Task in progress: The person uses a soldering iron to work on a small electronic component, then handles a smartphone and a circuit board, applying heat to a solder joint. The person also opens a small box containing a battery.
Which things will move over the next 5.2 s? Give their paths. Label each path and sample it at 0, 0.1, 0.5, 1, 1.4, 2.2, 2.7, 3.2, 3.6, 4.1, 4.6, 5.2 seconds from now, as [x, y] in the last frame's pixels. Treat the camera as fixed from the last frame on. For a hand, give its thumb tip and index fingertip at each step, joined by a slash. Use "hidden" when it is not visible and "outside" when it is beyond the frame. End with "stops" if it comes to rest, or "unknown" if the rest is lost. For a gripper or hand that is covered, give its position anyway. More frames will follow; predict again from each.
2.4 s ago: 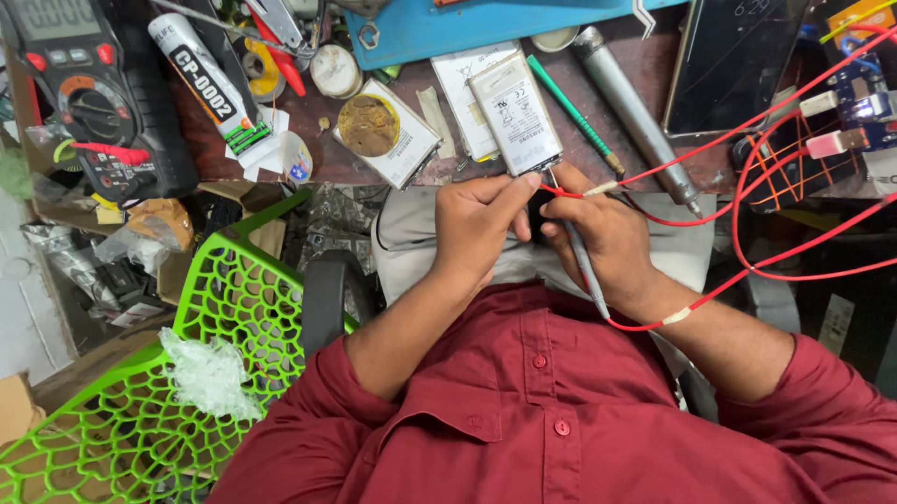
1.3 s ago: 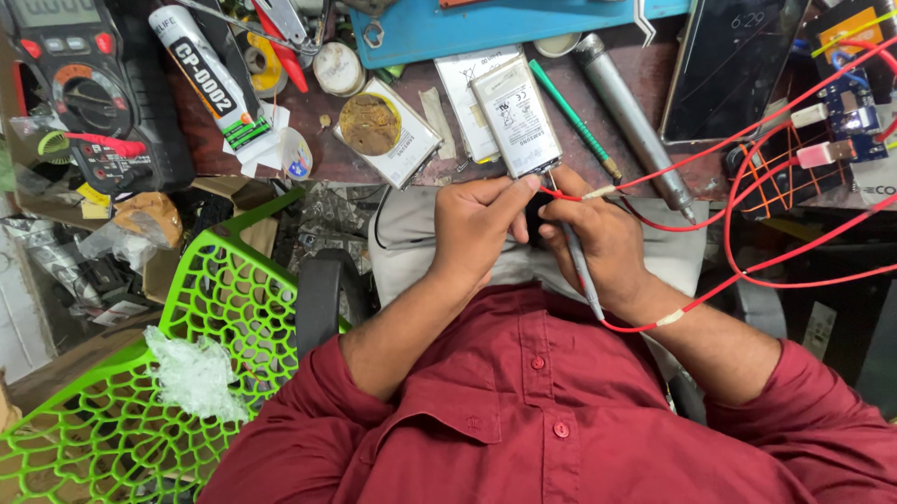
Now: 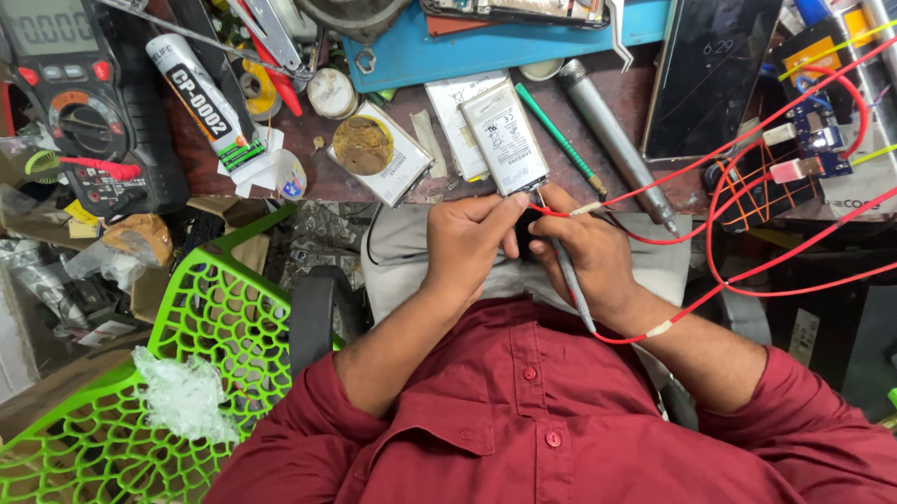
grey test probe with red lead: [570, 280] [570, 279] [568, 279] [570, 280] [568, 279] [568, 280] [568, 280] [567, 280] [566, 282] [563, 280] [564, 280] [539, 287]
left hand: [519, 199]/[524, 226] [518, 197]/[522, 229] [519, 199]/[522, 227] [519, 199]/[521, 229] [518, 197]/[523, 226] [516, 198]/[522, 223] [517, 197]/[519, 229] [515, 197]/[520, 227] [513, 198]/[518, 222] [511, 199]/[519, 223] [511, 198]/[516, 224] [483, 199]/[485, 225]
right hand: [530, 242]/[537, 228] [530, 240]/[538, 229] [529, 243]/[538, 229] [528, 243]/[536, 228] [529, 242]/[536, 227] [529, 241]/[536, 226] [528, 240]/[537, 226] [526, 242]/[534, 227] [524, 242]/[533, 228] [524, 242]/[532, 226] [521, 243]/[529, 226] [505, 254]/[503, 232]

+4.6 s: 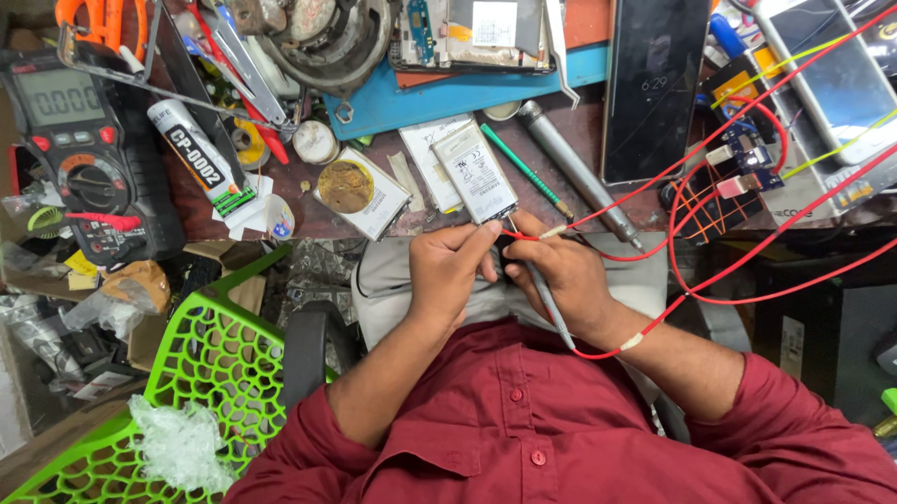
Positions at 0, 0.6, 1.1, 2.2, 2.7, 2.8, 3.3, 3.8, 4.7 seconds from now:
grey test probe with red lead: [549, 301] [527, 310] [499, 294] [490, 289] [490, 287] [490, 289] [497, 292] [505, 293] [556, 300]
left hand: [493, 226]/[500, 250] [468, 228]/[471, 253] [437, 217]/[440, 232] [423, 210]/[430, 223] [427, 210]/[432, 222] [428, 210]/[433, 221] [434, 214]/[438, 230] [445, 218]/[450, 233] [501, 223]/[507, 252]
right hand: [507, 268]/[512, 251] [492, 280]/[488, 258] [459, 266]/[463, 247] [452, 261]/[455, 242] [451, 260]/[456, 241] [451, 261]/[453, 238] [457, 264]/[462, 246] [466, 266]/[472, 249] [515, 264]/[521, 252]

